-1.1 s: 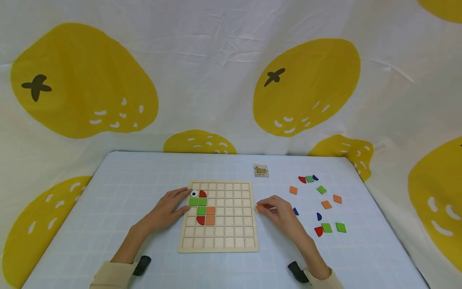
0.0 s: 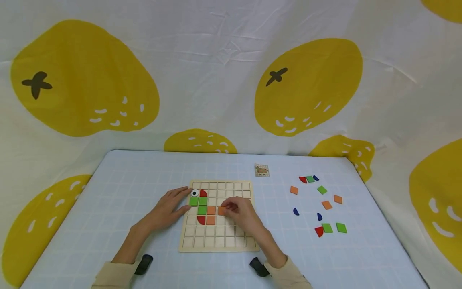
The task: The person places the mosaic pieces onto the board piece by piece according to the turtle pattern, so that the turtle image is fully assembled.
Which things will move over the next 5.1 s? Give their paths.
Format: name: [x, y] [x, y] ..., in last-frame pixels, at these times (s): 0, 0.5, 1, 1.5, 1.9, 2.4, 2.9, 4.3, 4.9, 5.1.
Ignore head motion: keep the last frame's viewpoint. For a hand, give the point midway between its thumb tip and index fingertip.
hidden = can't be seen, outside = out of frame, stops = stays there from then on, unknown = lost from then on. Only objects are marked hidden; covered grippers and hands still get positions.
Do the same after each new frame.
green square tile: [328, 228] [328, 228] [328, 228] [328, 228] [327, 228] [327, 227] [326, 226] [303, 211] [272, 206] [261, 206]
right hand: [221, 212] [220, 212] [233, 208] [263, 202] [291, 205] [317, 217] [325, 229] [304, 211] [272, 207] [261, 207]

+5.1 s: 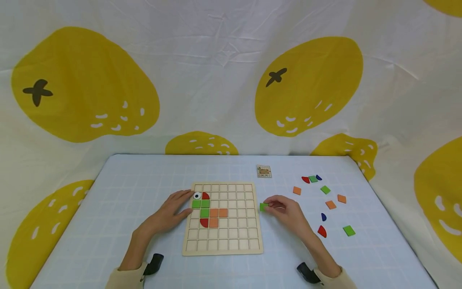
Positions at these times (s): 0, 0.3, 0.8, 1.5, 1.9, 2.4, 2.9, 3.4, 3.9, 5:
green square tile: [263, 207] [248, 209] [228, 219] [223, 223] stops
right hand: [264, 208] [248, 210] [228, 219] [223, 224] [224, 225] [232, 223] [253, 218] [275, 212] [306, 210] [348, 232]

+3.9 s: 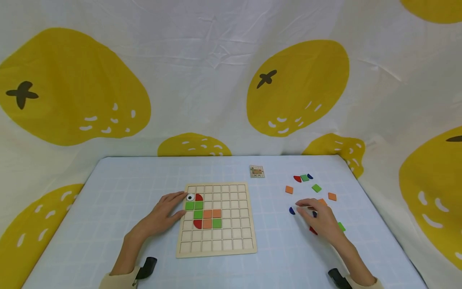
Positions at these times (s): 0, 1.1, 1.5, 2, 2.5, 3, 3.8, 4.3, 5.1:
green square tile: [341, 227] [341, 227] [340, 226] [333, 221] [316, 214] [296, 206] [265, 199] [245, 204] [227, 212]
right hand: [298, 209] [338, 229] [339, 228] [333, 222] [317, 214] [298, 207] [266, 200] [245, 205] [227, 213]

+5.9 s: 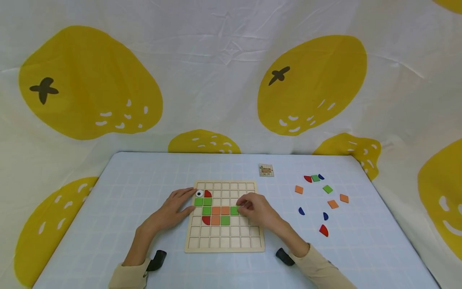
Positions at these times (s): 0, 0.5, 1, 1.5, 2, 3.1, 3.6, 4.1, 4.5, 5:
orange square tile: [299, 189] [299, 189] [299, 189] [299, 189] [299, 189] [286, 192] [274, 194] [260, 199] [246, 203] [237, 212]
right hand: [236, 210] [254, 204] [278, 193] [294, 190] [300, 192] [286, 191] [274, 195] [259, 200] [247, 205] [236, 213]

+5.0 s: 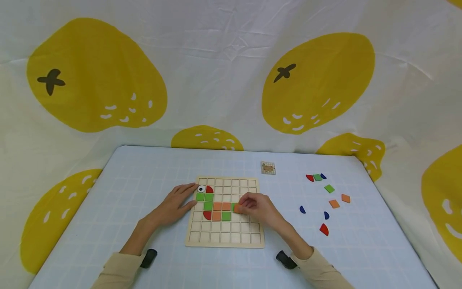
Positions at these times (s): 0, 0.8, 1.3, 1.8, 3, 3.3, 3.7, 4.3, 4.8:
orange square tile: [334, 204] [334, 204] [334, 204] [334, 204] hidden hidden [335, 203] [328, 200] [314, 196]
right hand: [237, 210] [235, 218] [239, 214] [258, 205] [316, 193] [326, 199] [331, 204] [325, 202] [313, 197]

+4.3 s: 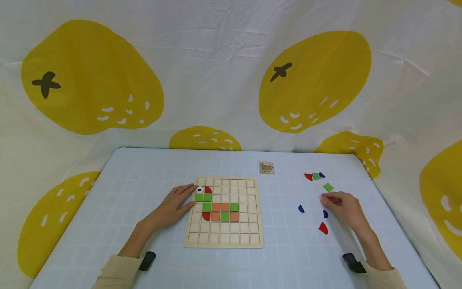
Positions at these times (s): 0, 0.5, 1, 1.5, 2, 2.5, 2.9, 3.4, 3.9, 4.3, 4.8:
orange square tile: [327, 198] [313, 195] [291, 196] [269, 198] [252, 204] [246, 206] stops
right hand: [324, 201] [311, 196] [290, 196] [268, 200] [250, 204] [244, 206] [242, 208] [243, 208] [243, 208] [246, 207] [268, 198]

